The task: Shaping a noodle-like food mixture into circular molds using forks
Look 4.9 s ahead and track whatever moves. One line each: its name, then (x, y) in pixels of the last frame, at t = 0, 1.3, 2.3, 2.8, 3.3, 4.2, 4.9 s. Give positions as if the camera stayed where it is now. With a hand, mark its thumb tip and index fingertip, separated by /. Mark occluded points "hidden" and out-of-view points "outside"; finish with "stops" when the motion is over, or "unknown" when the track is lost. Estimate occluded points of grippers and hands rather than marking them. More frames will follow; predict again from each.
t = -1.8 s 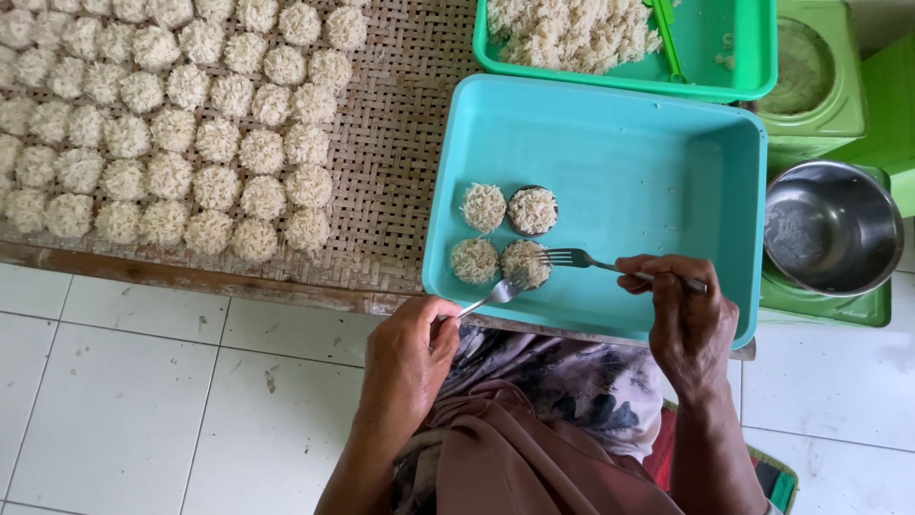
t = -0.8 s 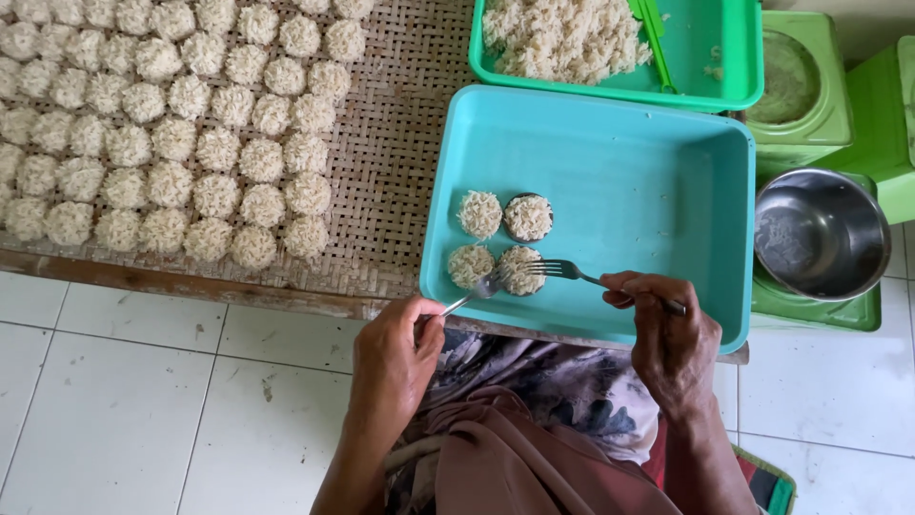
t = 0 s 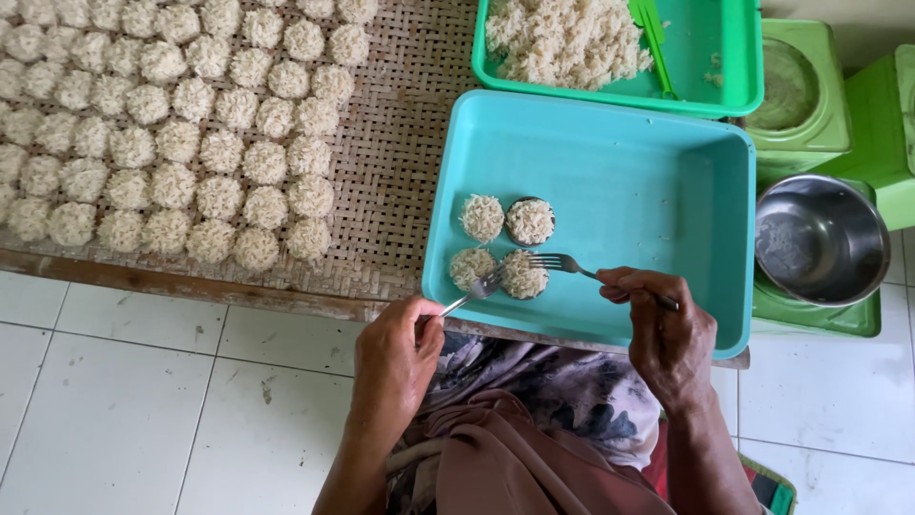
metal fork: (455, 306) (448, 308) (514, 288) (477, 252) stops
metal fork: (599, 279) (607, 278) (491, 297) (467, 284) (462, 280) stops
left hand: (437, 327)/(434, 316) (435, 329)/(430, 317) (493, 297)/(494, 311) (463, 268)/(462, 277) (456, 266)/(460, 272) stops
right hand: (632, 286)/(630, 279) (641, 284)/(640, 279) (526, 385)/(496, 348) (556, 209)/(561, 206) (557, 198)/(536, 195) (544, 197)/(539, 188) (548, 193)/(542, 190)

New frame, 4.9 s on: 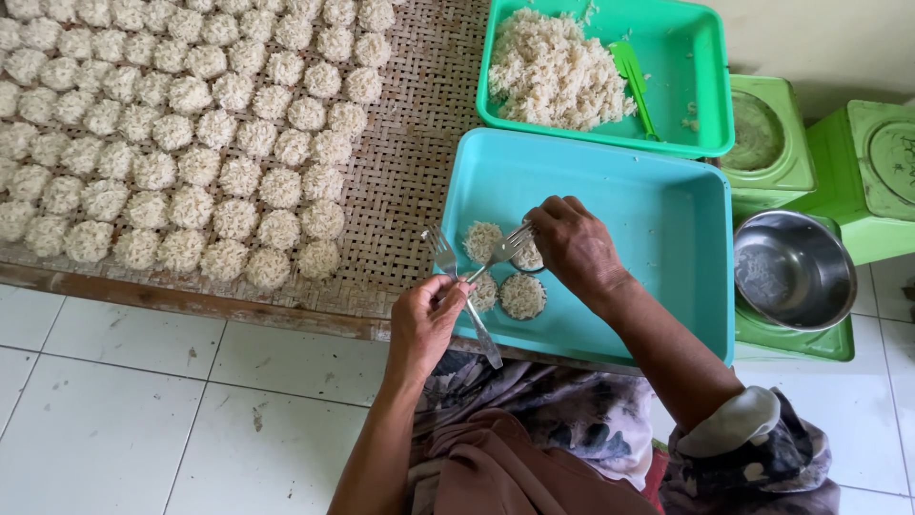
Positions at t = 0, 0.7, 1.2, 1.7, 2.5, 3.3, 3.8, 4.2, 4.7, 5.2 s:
metal fork: (476, 273) (524, 334) (521, 356) (472, 323) (450, 302) (457, 309) (453, 303) (443, 303) stops
metal fork: (466, 300) (502, 339) (503, 356) (449, 331) (429, 325) (436, 326) (431, 322) (421, 324) stops
dark ring mold: (529, 250) (556, 247) (576, 244) stops
left hand: (464, 289)/(467, 295) (506, 329)/(498, 333) (507, 349)/(497, 359) (458, 327)/(453, 327) (432, 310)/(431, 316) (439, 316)/(439, 321) (431, 313)/(434, 319) (420, 314)/(424, 315) stops
right hand: (540, 227)/(535, 225) (561, 252)/(542, 237) (537, 288)/(525, 289) (549, 246)/(538, 247) (525, 276)/(523, 283) (547, 283)/(551, 283) (550, 295)/(554, 289) (510, 270)/(518, 272) (469, 262)/(472, 258) (491, 245)/(498, 249)

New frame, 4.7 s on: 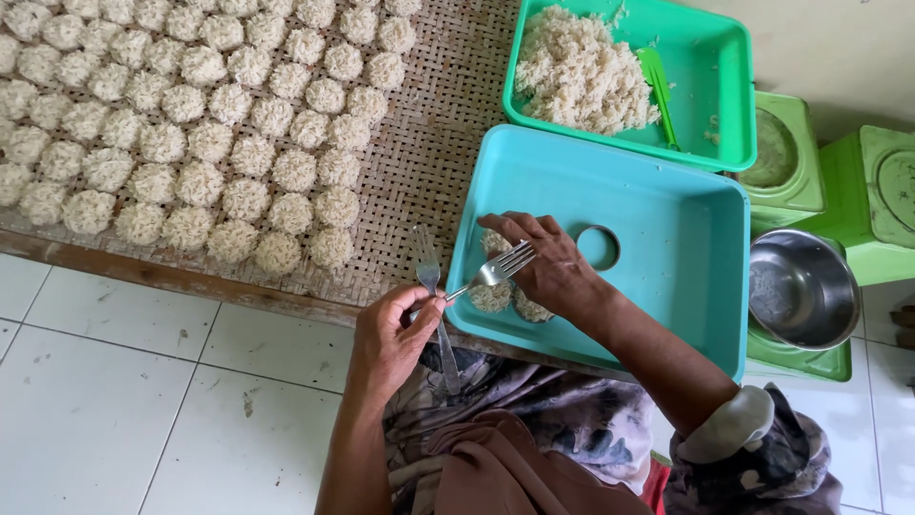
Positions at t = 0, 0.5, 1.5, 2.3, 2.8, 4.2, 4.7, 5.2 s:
metal fork: (459, 292) (460, 294) (460, 295) (465, 298) (466, 296) (488, 288) (489, 283) (496, 283)
metal fork: (437, 312) (438, 314) (438, 315) (443, 317) (446, 314) (464, 308) (465, 303) (474, 303)
dark ring mold: (596, 248) (596, 248) (596, 248) (596, 248) (596, 248) (596, 248) (590, 246) (582, 263)
dark ring mold: (535, 299) (535, 299) (535, 299) (535, 299) (534, 300) (576, 309) stops
left hand: (435, 305)/(438, 303) (435, 304)/(439, 304) (438, 307)/(443, 302) (441, 307)/(445, 307) (446, 304)/(449, 306) (462, 300)/(465, 301) (469, 295)/(469, 299) (476, 291)/(477, 299)
right hand: (492, 254)/(494, 251) (512, 239)/(520, 244) (532, 238)/(527, 242) (530, 268)/(543, 288) (535, 322)/(530, 292) (590, 305)/(585, 265) (620, 247)/(604, 225) (588, 300)/(597, 263)

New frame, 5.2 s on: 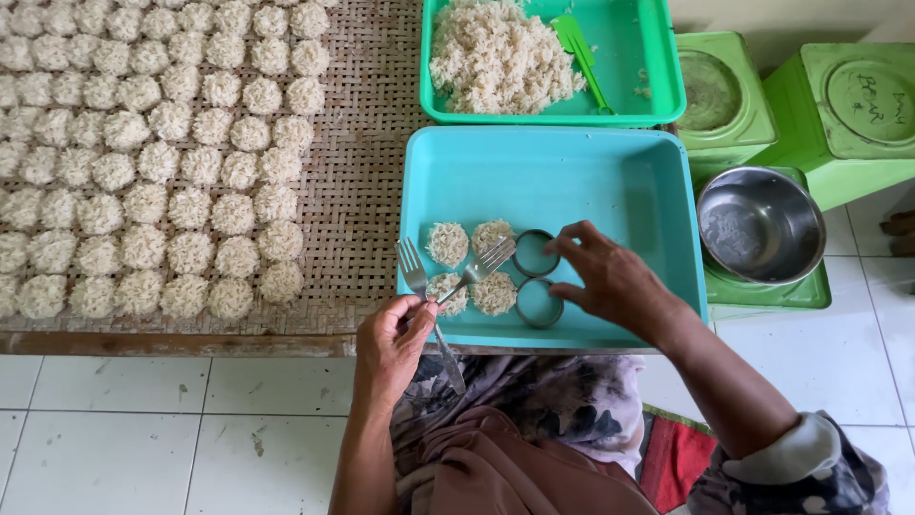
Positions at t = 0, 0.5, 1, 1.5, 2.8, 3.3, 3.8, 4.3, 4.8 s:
metal fork: (449, 293) (453, 291) (455, 289) (450, 241) (434, 58) (427, 58) (429, 64) (436, 96) (437, 102)
metal fork: (430, 318) (433, 315) (432, 313) (432, 269) (432, 94) (431, 97) (425, 104) (428, 134) (424, 139)
green plastic spatula: (583, 61) (583, 61) (583, 61) (583, 61) (631, 87) (523, 89) (529, 5) (542, 16) (542, 16)
left hand: (429, 306)/(434, 313) (432, 303)/(436, 310) (436, 308)/(434, 307) (433, 259)/(437, 266) (433, 76)/(436, 89) (425, 80)/(430, 90) (421, 86)/(430, 96) (424, 118)/(434, 124) (419, 124)/(431, 131)
right hand: (549, 289)/(552, 250) (621, 239)/(622, 224) (740, 247)/(731, 243) (853, 326)/(832, 314) (675, 75)/(661, 89) (527, 112)/(525, 106) (568, 61)/(556, 81) (585, 31)/(581, 25) (488, 27)/(496, 5)

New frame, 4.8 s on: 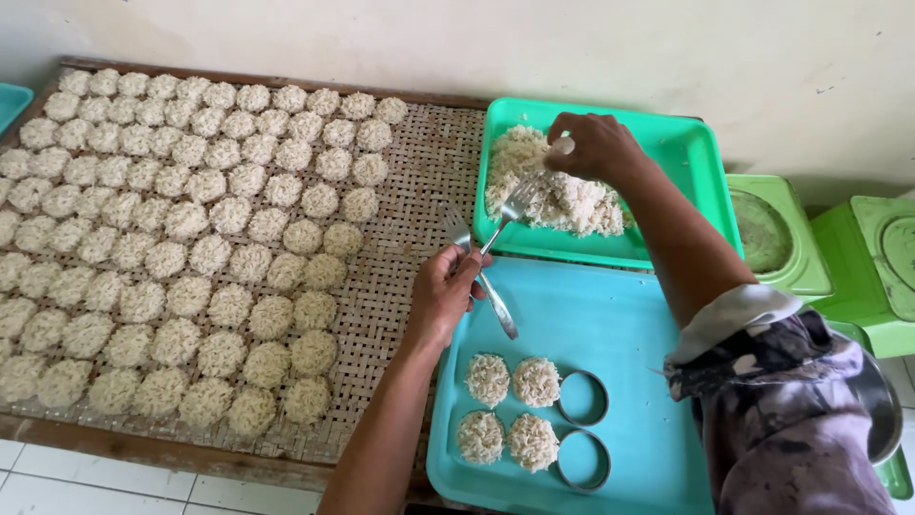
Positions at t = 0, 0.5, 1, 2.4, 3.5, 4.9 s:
metal fork: (493, 237) (497, 242) (501, 249) (506, 328) (491, 319) (492, 314)
metal fork: (478, 272) (482, 277) (484, 281) (486, 363) (474, 356) (475, 347)
clump of rice mixture: hidden (577, 163) (608, 152) (595, 441) (585, 451) (585, 451)
left hand: (474, 258)/(484, 263) (480, 263)/(488, 265) (486, 264)/(495, 270) (488, 347)/(499, 353) (474, 335)/(486, 344) (475, 333)/(483, 343)
right hand: (544, 162)/(552, 142) (566, 183)/(566, 147) (596, 151)/(602, 128) (595, 454)/(587, 405) (611, 192)/(613, 178) (624, 163)/(626, 160)

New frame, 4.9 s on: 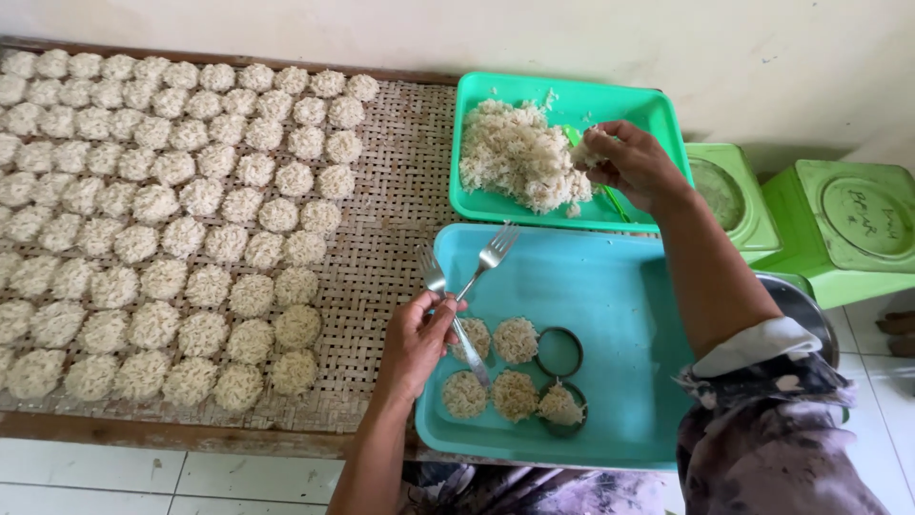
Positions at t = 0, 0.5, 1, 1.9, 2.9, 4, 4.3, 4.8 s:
metal fork: (467, 286) (471, 298) (476, 309) (486, 317) (502, 323) (510, 353) (512, 364) (515, 368)
metal fork: (452, 318) (454, 331) (457, 340) (464, 348) (479, 355) (681, 368) (680, 371) (618, 354)
clump of rice mixture: (588, 152) (567, 337) (554, 339) stops
left hand: (452, 305)/(460, 313) (454, 316)/(464, 322) (458, 327)/(468, 332) (467, 335)/(475, 337) (485, 346)/(490, 350) (493, 369)/(499, 351) (490, 382)/(500, 367) (490, 380)/(502, 366)
right hand: (587, 138)/(589, 136) (575, 338)/(546, 317) (557, 340)/(557, 326) (574, 331)/(571, 315) (568, 324)/(571, 323) (776, 390)/(752, 378) (724, 377)/(729, 366) (634, 360)/(618, 359)

